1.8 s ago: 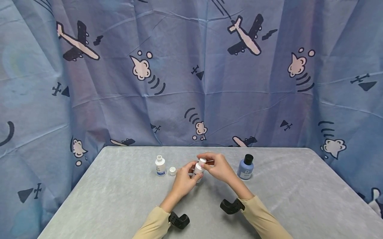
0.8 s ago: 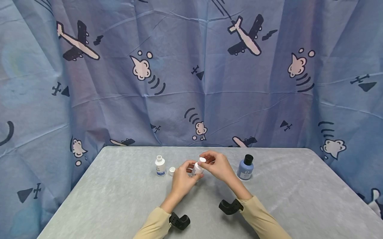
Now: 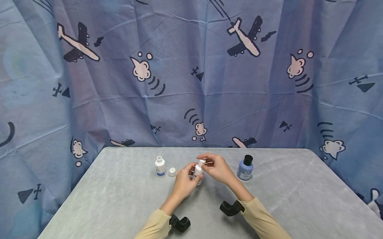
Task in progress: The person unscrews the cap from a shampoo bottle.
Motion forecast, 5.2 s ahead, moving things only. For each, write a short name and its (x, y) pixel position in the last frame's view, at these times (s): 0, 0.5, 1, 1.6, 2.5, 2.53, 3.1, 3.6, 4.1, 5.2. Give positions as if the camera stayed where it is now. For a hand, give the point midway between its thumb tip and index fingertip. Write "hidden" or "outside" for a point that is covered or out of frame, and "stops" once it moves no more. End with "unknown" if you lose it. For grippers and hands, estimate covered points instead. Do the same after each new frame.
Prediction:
white bottle cap: (202, 162) (205, 162) (204, 161) (204, 161) (202, 162) (202, 163) (204, 162) (205, 163) (205, 163) (213, 162)
right hand: (206, 161) (206, 160) (207, 160) (207, 159) (207, 161) (207, 162) (205, 160) (207, 163) (209, 163) (215, 162)

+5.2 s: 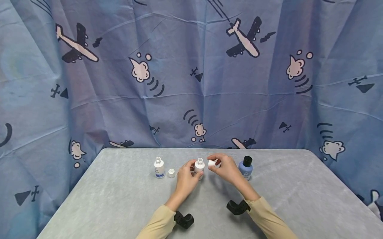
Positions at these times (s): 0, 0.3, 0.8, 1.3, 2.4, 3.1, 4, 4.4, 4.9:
white bottle cap: (212, 163) (210, 164) (210, 171) stops
left hand: (206, 166) (206, 166) (205, 166) (206, 166) (206, 168) (225, 175) (238, 170) (246, 169) (249, 169)
right hand: (214, 163) (215, 164) (215, 171) (214, 172) (222, 172) (244, 177) (259, 166) (260, 158) (256, 157)

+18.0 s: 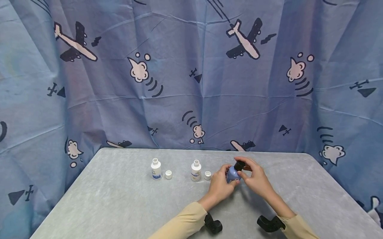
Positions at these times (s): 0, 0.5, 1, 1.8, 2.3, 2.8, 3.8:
black bottle cap: (239, 165) (240, 165) (240, 164) (246, 165) (249, 168) (248, 174) (245, 179)
right hand: (242, 165) (242, 165) (242, 163) (248, 164) (252, 167) (253, 172) (251, 179)

